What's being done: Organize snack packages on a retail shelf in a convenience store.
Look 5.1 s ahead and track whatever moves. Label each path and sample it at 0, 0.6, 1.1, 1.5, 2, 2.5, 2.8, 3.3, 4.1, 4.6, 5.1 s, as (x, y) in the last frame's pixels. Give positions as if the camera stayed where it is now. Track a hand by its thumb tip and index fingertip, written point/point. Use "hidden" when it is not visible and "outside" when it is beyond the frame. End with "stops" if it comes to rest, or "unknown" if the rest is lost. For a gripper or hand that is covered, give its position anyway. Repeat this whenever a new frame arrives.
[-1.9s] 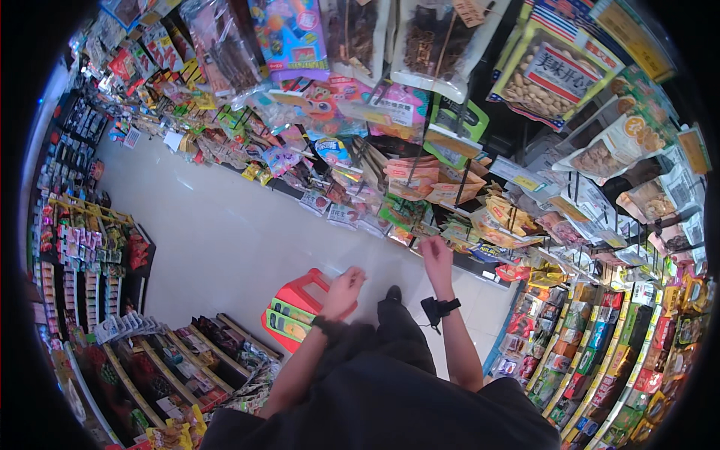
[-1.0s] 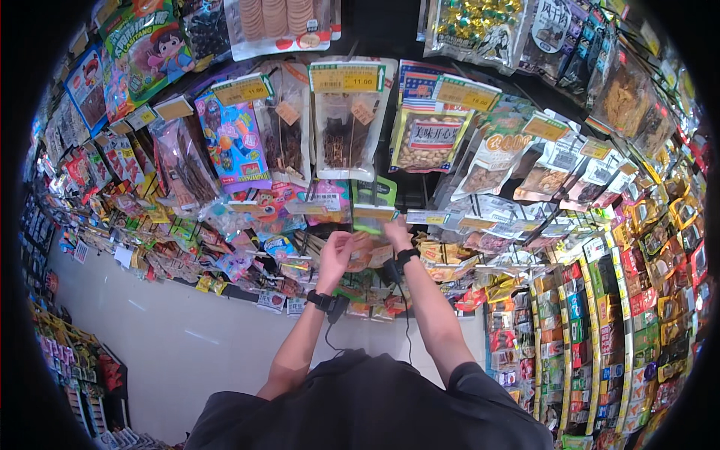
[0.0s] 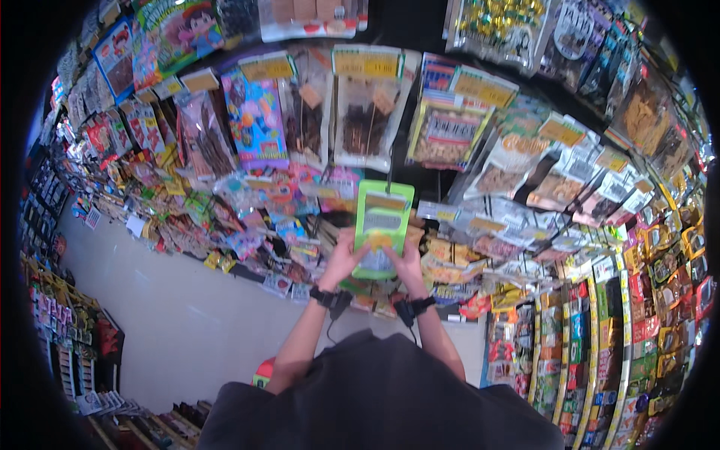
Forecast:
green dried mango pouch: (380, 229) (375, 252) (350, 275) (343, 270) (343, 263) (354, 262) (356, 266) (357, 285) (347, 287) (349, 287) (338, 283)
left hand: (367, 244)/(365, 236) (362, 268)/(360, 263) (329, 289)/(330, 286) (323, 284)/(323, 286) (323, 282)/(319, 286) (339, 297)/(344, 290) (333, 288)/(329, 271) (335, 299)/(337, 289) (323, 304)/(326, 300) (324, 304)/(328, 300) (313, 302)/(318, 296)
right hand: (385, 246)/(389, 235) (380, 271)/(383, 259) (359, 295)/(363, 279) (352, 292)/(357, 279) (357, 288)/(374, 265) (350, 297)/(356, 277) (356, 298)/(362, 286) (360, 306)/(366, 290) (361, 310)/(365, 296) (364, 312)/(372, 293) (361, 312)/(366, 291)

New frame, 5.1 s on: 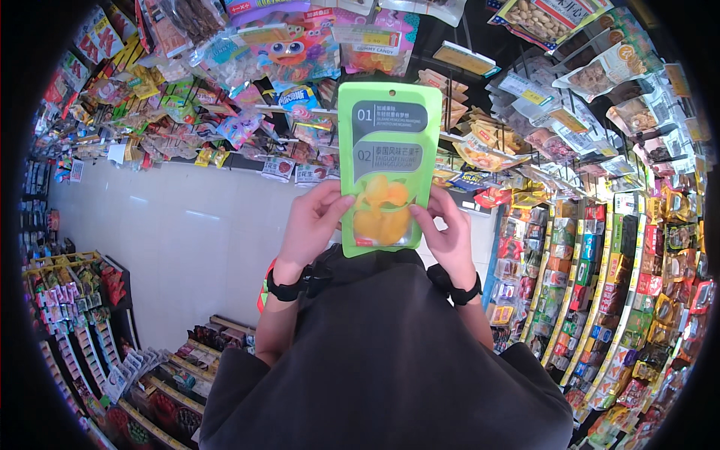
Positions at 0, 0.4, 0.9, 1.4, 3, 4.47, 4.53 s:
green dried mango pouch: (386, 169) (386, 169) (435, 181) (416, 182) (394, 180) (324, 347) (310, 354)
left hand: (347, 196)/(352, 187) (343, 207)/(348, 192) (404, 246)/(409, 209) (364, 209)/(367, 178) (368, 215)/(360, 196) (348, 369)/(334, 360) (331, 375)/(322, 366)
right hand: (412, 207)/(422, 180) (417, 217)/(430, 184) (396, 270)/(419, 184) (429, 227)/(434, 185) (425, 212)/(431, 178) (354, 372)/(321, 322) (341, 373)/(313, 334)

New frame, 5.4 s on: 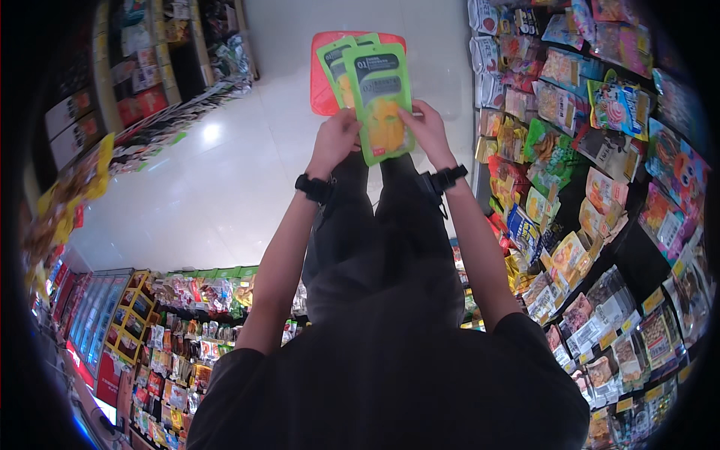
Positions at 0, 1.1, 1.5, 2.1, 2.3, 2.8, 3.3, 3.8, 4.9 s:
green dried mango pouch: (381, 101) (371, 81) (377, 76) (367, 74) (359, 77) (356, 70) stops
green dried mango pouch: (339, 74) (343, 90) (343, 87) (323, 87) (322, 91) (318, 86) (318, 96) (314, 118) (395, 135)
left hand: (360, 119)/(358, 116) (342, 101)/(339, 109) (337, 102)/(326, 112) (332, 96)/(301, 96) (327, 99)/(301, 99) (325, 96)/(302, 97) (319, 109)/(308, 107) (315, 134)/(307, 128) (310, 174)/(313, 160)
right hand: (399, 109)/(401, 101) (386, 75)/(394, 74) (389, 83)/(401, 77) (374, 84)/(390, 74) (368, 90)/(385, 76) (377, 92)/(388, 87) (401, 107)/(405, 109) (391, 119)/(394, 114) (439, 196)/(442, 189)

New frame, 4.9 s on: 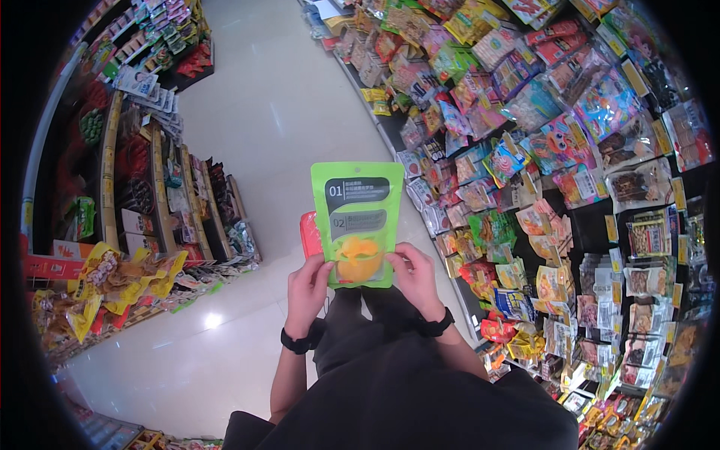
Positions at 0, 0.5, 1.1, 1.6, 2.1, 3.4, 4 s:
green dried mango pouch: (358, 225) (433, 228) (528, 268) (553, 303) (554, 275) (561, 230) (563, 234)
left hand: (329, 262)/(329, 256) (391, 257)/(389, 251) (500, 285)/(497, 277) (532, 307)/(530, 302) (539, 274)/(537, 269) (548, 220)/(547, 220) (551, 225)/(550, 223)
right hand: (390, 252)/(390, 249) (454, 264)/(455, 259) (526, 301)/(528, 297) (544, 333)/(546, 331) (548, 304)/(547, 302) (606, 243)/(613, 237) (607, 242)/(617, 235)

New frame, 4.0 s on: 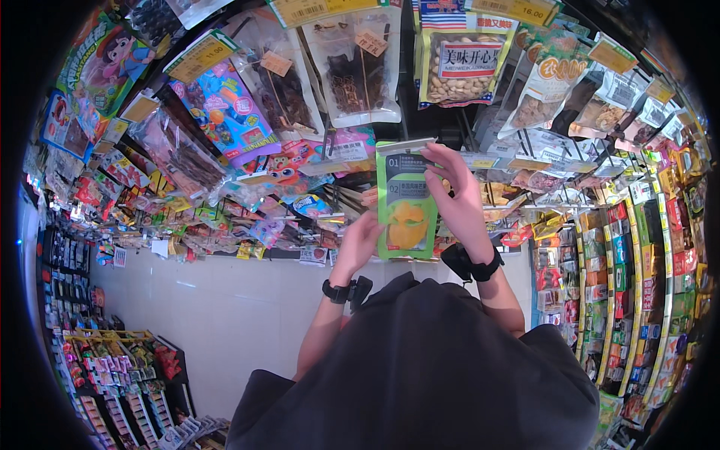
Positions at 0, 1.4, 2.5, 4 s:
right hand: (430, 172)/(429, 143) (429, 171)/(428, 138) (426, 172)/(425, 137) (434, 205)/(433, 191)

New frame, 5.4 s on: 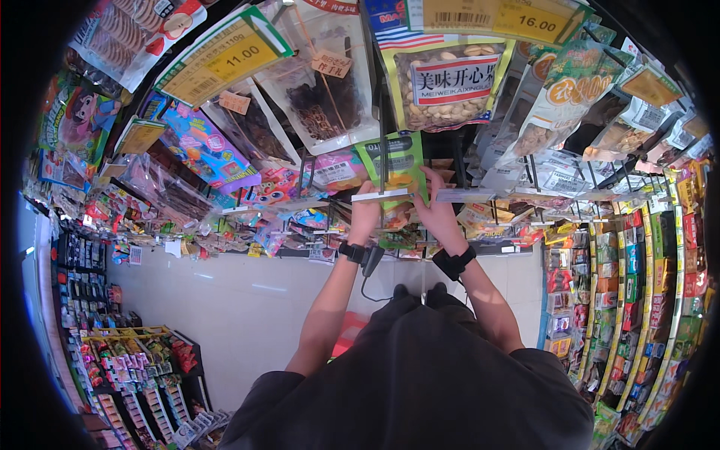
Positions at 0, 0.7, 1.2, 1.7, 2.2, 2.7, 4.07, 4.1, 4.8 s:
left hand: (378, 185)/(378, 190) (378, 167)/(379, 174) (373, 194)/(371, 194) (376, 176)/(367, 166) (366, 145)/(371, 153) (379, 154)/(378, 158) (383, 152)/(371, 131) (380, 150)/(370, 131) (375, 240)/(381, 233)
right hand: (417, 191)/(423, 165) (414, 186)/(421, 162) (422, 207)/(424, 193) (417, 187)/(426, 167) (415, 147)/(421, 150) (417, 156)/(423, 146) (409, 141)/(412, 137) (408, 143)/(412, 139) (453, 251)/(452, 248)

